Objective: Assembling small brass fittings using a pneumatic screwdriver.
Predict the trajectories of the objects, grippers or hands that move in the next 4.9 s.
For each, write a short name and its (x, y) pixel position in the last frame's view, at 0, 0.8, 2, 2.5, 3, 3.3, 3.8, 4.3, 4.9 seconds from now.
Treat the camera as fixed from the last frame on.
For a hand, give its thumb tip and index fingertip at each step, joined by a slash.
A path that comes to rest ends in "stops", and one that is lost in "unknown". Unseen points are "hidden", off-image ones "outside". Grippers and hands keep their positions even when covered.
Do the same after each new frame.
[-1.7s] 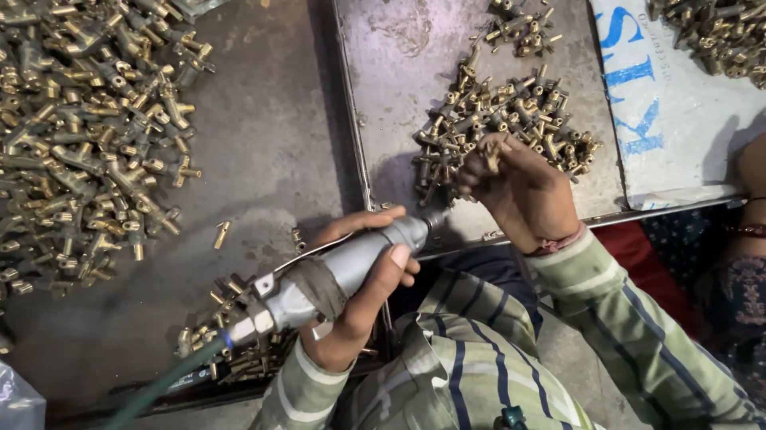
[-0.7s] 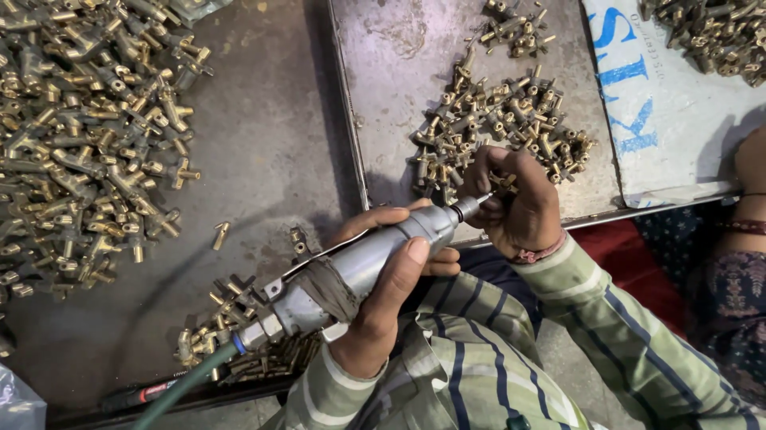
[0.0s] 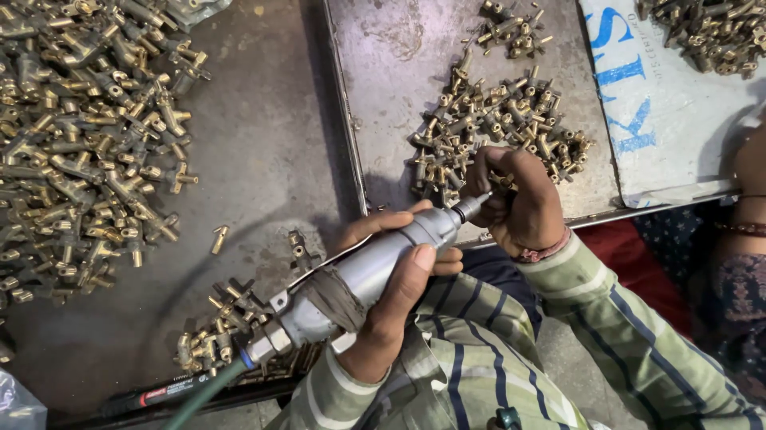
silver pneumatic screwdriver: (365, 272) (390, 302) (385, 297) (383, 301) (378, 292) (407, 311) (363, 305) (332, 285) (376, 280)
small brass fitting: (503, 184) (498, 178) (495, 179) (497, 179) (493, 183) (341, 142) hidden hidden hidden
small brass fitting: hidden hidden hidden hidden hidden hidden hidden (438, 199) (490, 180)
left hand: (419, 254)/(404, 211) (454, 289)/(422, 253) (451, 284)/(426, 228) (450, 281)/(420, 230) (445, 275)/(419, 227) (465, 307)/(453, 265) (422, 293)/(407, 262) (396, 264)/(376, 234) (437, 262)/(421, 220)
right hand: (499, 151)/(492, 188) (487, 143)/(491, 185) (486, 152)/(485, 188) (487, 151)/(487, 189) (490, 154)/(488, 190) (480, 109)/(458, 82) (446, 225)/(435, 200) (441, 210)/(433, 181) (492, 145)/(479, 183)

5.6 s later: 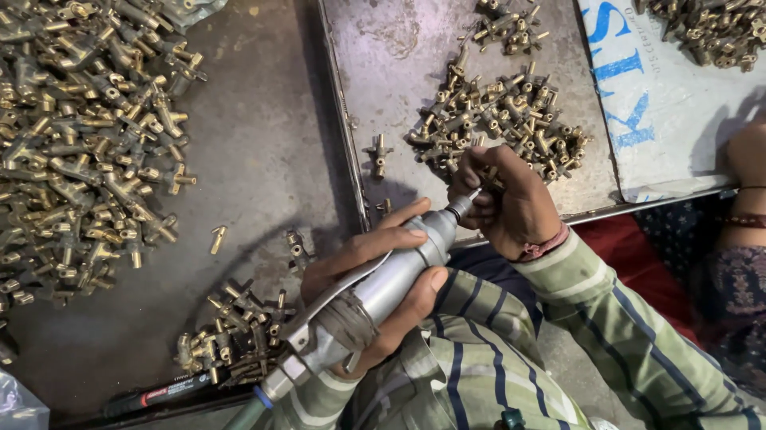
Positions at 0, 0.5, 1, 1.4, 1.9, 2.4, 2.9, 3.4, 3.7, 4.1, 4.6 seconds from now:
silver pneumatic screwdriver: (377, 289) (391, 297) (367, 309) (334, 290) (326, 286) (371, 286) (352, 265) (351, 262) (347, 264) (437, 319) (377, 301)
small brass fitting: (488, 177) (321, 88) hidden hidden hidden hidden hidden hidden hidden hidden hidden
small brass fitting: (379, 156) (379, 156) (386, 183) (417, 177) (469, 166) (491, 187) (499, 193) (498, 192) (480, 195) hidden hidden
small brass fitting: hidden hidden hidden hidden hidden hidden hidden hidden hidden (443, 201) (436, 178)
left hand: (436, 277)/(420, 232) (445, 291)/(436, 251) (422, 306)/(412, 271) (391, 274)/(378, 247) (385, 265)/(374, 232) (438, 265)/(422, 229) (402, 244)/(392, 209) (389, 237)/(387, 209) (389, 240)/(386, 213) (483, 334)/(481, 301) (434, 301)/(431, 270)
right hand: (482, 148)/(483, 185) (462, 81)/(441, 76) (397, 204)/(394, 172) (440, 209)/(421, 175) (475, 183)/(453, 159) (493, 152)/(478, 186) (494, 160)/(483, 196) (496, 159)/(485, 194) (480, 156)/(471, 185) (410, 210)/(420, 188) (455, 175)/(443, 163)

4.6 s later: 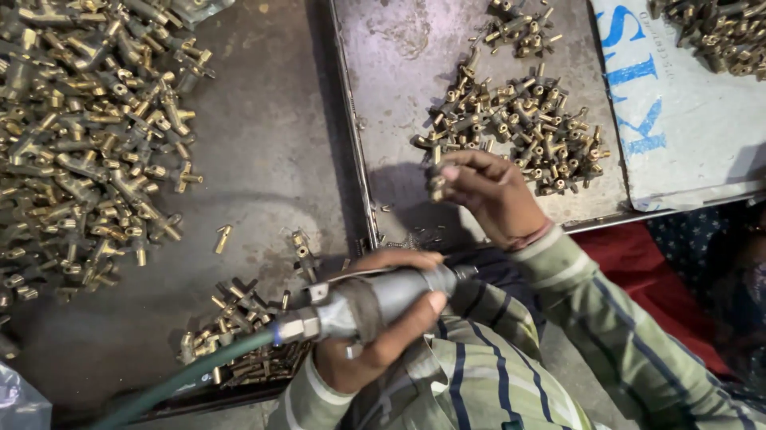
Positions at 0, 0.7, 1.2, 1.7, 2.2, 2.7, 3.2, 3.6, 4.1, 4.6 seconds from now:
silver pneumatic screwdriver: (377, 300) (366, 280) (384, 288) (379, 288) (390, 295) (357, 286) (373, 278) (386, 288) (380, 286) (392, 293)
small brass fitting: (438, 177) (485, 179) (496, 181) (494, 183) hidden hidden hidden hidden hidden hidden
small brass fitting: hidden hidden hidden hidden hidden (465, 186) (499, 178) (502, 180) (500, 182) (336, 120)
left hand: (435, 300)/(432, 269) (431, 262)/(414, 218) (448, 275)/(422, 222) (440, 279)/(421, 232) (447, 291)/(434, 250) (417, 272)/(400, 242) (438, 262)/(422, 219) (451, 271)/(431, 226) (444, 279)/(426, 233) (449, 282)/(436, 247)
right hand: (457, 173)/(445, 161) (490, 142)/(468, 179) (494, 143)/(485, 187) (484, 156)/(485, 190) (475, 167)/(468, 150) (471, 195)/(470, 175) (511, 138)/(479, 176) (504, 139)/(492, 185) (491, 154)/(492, 192) (558, 109)/(490, 77)

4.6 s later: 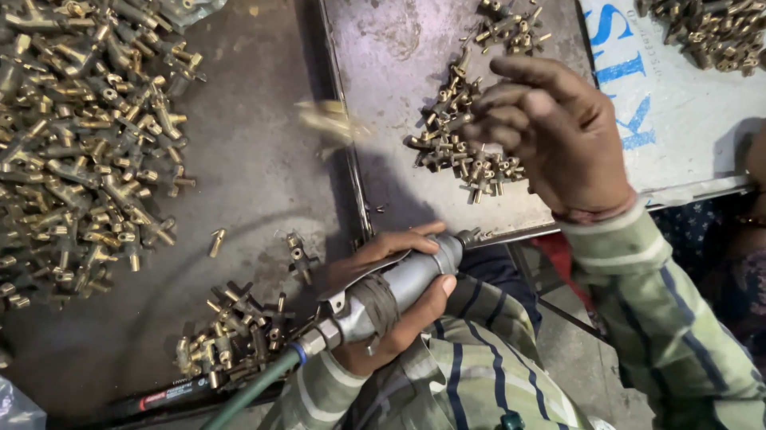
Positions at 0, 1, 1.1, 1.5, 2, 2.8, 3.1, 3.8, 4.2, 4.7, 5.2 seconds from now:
silver pneumatic screwdriver: (390, 293) (365, 271) (351, 275) (374, 277) (395, 288) (393, 284) (389, 287) (343, 276) (371, 259) (376, 271) (361, 256)
small brass fitting: hidden (455, 132) (482, 147) (496, 182) (491, 181) (474, 188) (154, 70) hidden hidden hidden hidden
small brass fitting: hidden (437, 176) (437, 176) (437, 176) (437, 176) (437, 176) (437, 176) (481, 165) (493, 180) (507, 180) (504, 188)
left hand: (446, 281)/(433, 247) (417, 265)/(410, 236) (408, 257)/(399, 232) (433, 265)/(422, 233) (450, 281)/(421, 228) (441, 272)/(430, 235) (437, 279)/(414, 239) (399, 258)/(387, 220) (429, 246)/(417, 208) (436, 257)/(423, 219) (404, 240)/(399, 203)
right hand: (552, 109)/(485, 78) (453, 144)/(452, 137) (491, 127)/(472, 134) (499, 152)/(481, 181) (487, 154)/(483, 191) (464, 167)/(464, 192) (467, 162)/(459, 116) (501, 164)/(486, 153) (506, 141)/(474, 168) (506, 142)/(495, 182) (503, 153)/(491, 189)

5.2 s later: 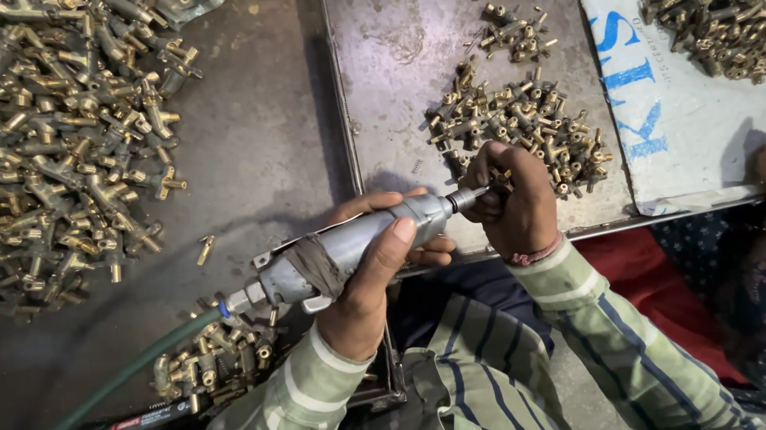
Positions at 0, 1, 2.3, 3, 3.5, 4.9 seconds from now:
silver pneumatic screwdriver: (353, 248) (347, 251) (362, 253) (361, 244) (381, 269) (365, 244)
small brass fitting: hidden (481, 182) (498, 174) (499, 181) (498, 178) (482, 176)
left hand: (399, 231)/(394, 193) (403, 230)/(398, 197) (418, 237)/(408, 198) (406, 232)/(398, 196) (443, 254)/(429, 212) (413, 230)/(409, 197)
right hand: (501, 145)/(489, 183) (477, 172)/(468, 167) (495, 141)/(488, 181) (490, 144)/(484, 183) (491, 143)/(489, 186) (484, 144)/(471, 182)

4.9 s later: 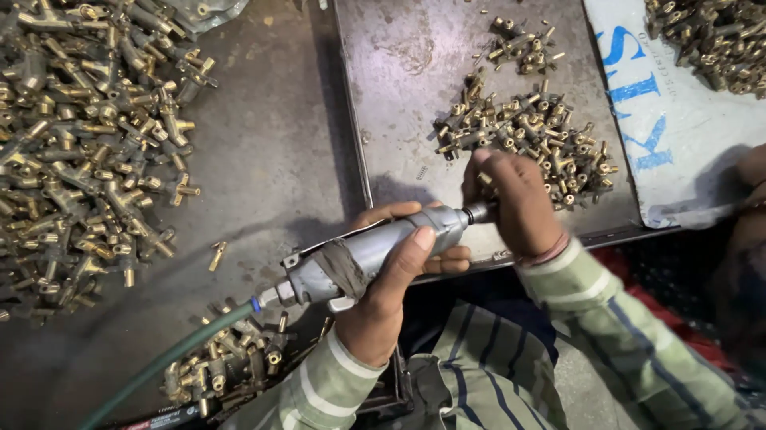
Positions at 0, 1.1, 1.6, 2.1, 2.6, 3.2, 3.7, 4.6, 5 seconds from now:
silver pneumatic screwdriver: (371, 251) (383, 274) (403, 284) (398, 268) (439, 318) (350, 267) (372, 274) (382, 279) (376, 269)
small brass fitting: hidden hidden hidden hidden (445, 140) (488, 161) (495, 184) (401, 108) hidden
left hand: (419, 238)/(416, 205) (443, 259)/(427, 217) (457, 276)/(445, 235) (450, 270)/(439, 223) (485, 329)/(463, 283) (411, 248)/(398, 211) (432, 258)/(420, 221) (443, 266)/(431, 231) (432, 256)/(420, 230)
right hand: (490, 153)/(477, 189) (493, 154)/(489, 192) (491, 159)/(496, 193) (490, 155)/(487, 189) (448, 156)/(451, 142) (504, 147)/(488, 148) (494, 151)/(480, 187) (479, 81)/(454, 83) (447, 137)/(448, 125)

